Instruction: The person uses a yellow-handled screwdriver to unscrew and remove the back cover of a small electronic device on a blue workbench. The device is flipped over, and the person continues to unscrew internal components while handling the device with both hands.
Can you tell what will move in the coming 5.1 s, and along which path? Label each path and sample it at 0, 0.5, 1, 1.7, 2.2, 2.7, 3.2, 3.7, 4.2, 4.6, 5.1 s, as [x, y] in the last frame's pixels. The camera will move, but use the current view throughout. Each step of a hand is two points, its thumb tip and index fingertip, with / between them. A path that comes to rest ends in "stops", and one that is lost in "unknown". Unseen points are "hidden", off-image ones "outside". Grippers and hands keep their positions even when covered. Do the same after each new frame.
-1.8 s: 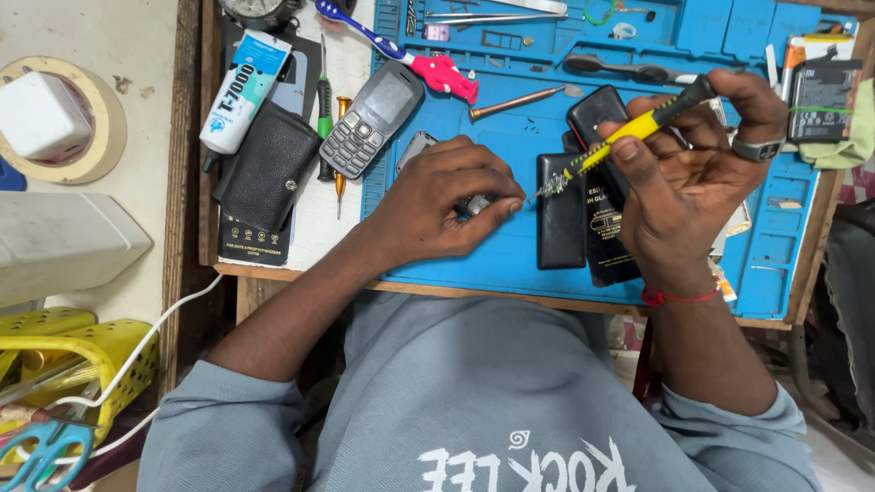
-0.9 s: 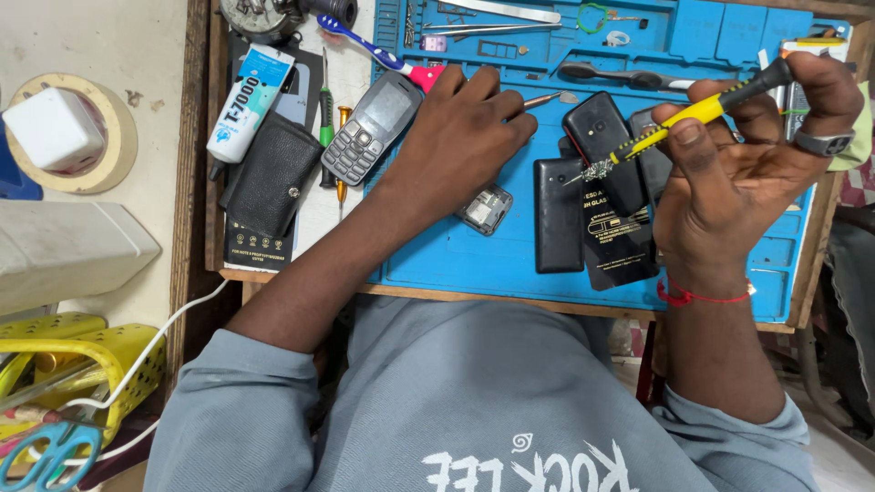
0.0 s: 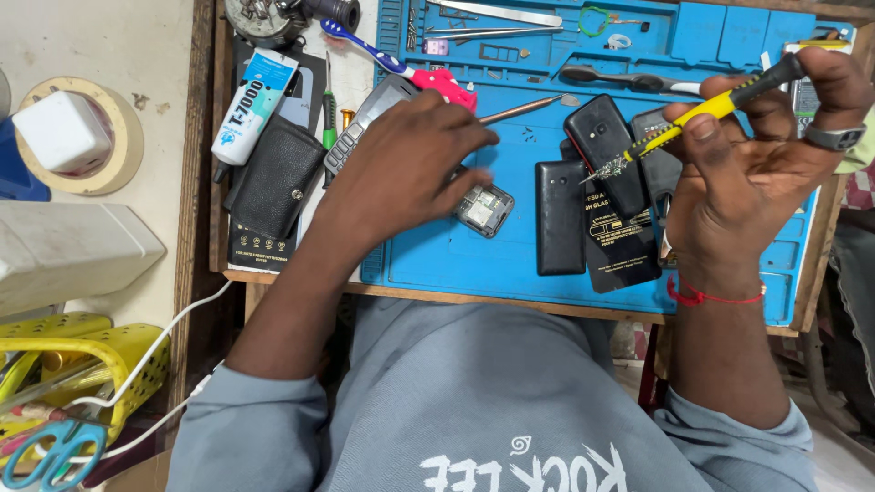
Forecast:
yellow and black screwdriver: [694, 119] [670, 127] [574, 158] [558, 165] [559, 163] [529, 190] [537, 176] [534, 176] [532, 172] [533, 175] [530, 183]
left hand: [480, 182]/[483, 146] [453, 226]/[470, 174] [494, 255]/[489, 158] [493, 265]/[492, 173] [496, 269]/[491, 176] [489, 261]/[486, 177] stops
right hand: [695, 132]/[790, 85] [668, 129]/[757, 82] [569, 169]/[625, 125] [550, 184]/[598, 135] [551, 181]/[598, 132] [513, 212]/[553, 179] [523, 198]/[562, 159] [522, 192]/[558, 157] [526, 189]/[551, 148] [525, 189]/[560, 151] [515, 196]/[553, 163]

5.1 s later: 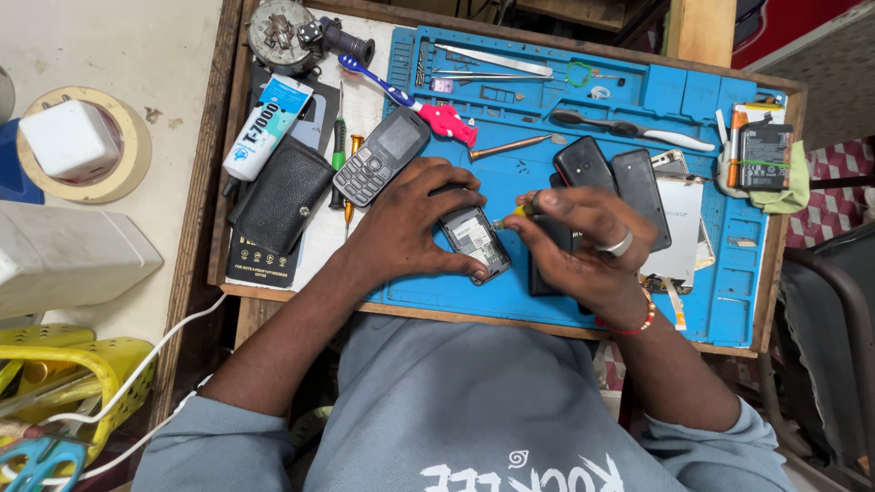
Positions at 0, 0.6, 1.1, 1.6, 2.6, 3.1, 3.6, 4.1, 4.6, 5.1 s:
yellow and black screwdriver: [524, 210] [515, 219] [521, 209] [521, 209] [521, 190] [523, 186] [524, 184] [526, 184] [530, 186] [529, 191]
left hand: [479, 281]/[478, 205] [479, 279]/[481, 203] [479, 286]/[477, 206] [479, 284]/[478, 206] [497, 270]/[468, 184] [493, 270]/[469, 189] [479, 260]/[464, 194] stops
right hand: [508, 223]/[547, 193] [519, 237]/[533, 207] [502, 240]/[544, 191] [499, 222]/[543, 185] [509, 204]/[544, 170] [516, 202]/[543, 161] [522, 202]/[549, 165] [513, 219]/[556, 170] [513, 206]/[565, 164] [508, 213]/[560, 173]

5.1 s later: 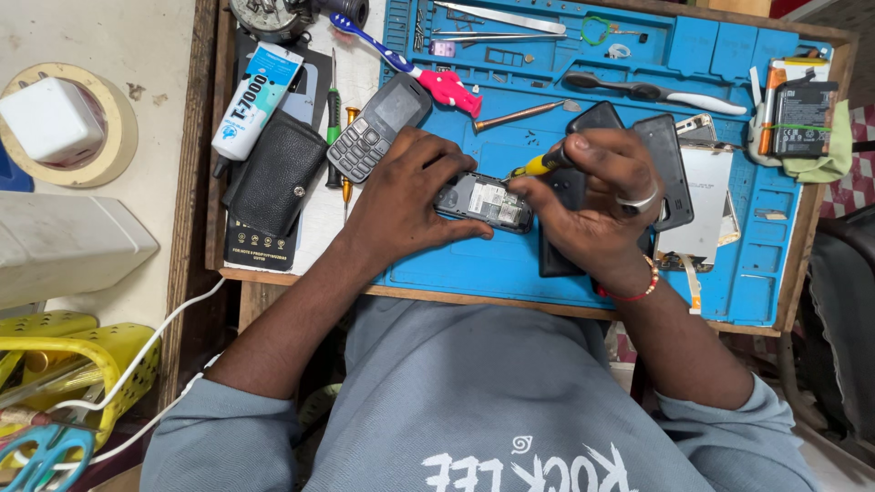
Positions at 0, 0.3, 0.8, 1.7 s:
left hand: [491, 242]/[468, 167] [489, 243]/[469, 168] [490, 240]/[469, 167] [493, 249]/[475, 118]
right hand: [516, 188]/[572, 143] [531, 189]/[574, 140] [519, 191]/[578, 135] [512, 187]/[558, 125]

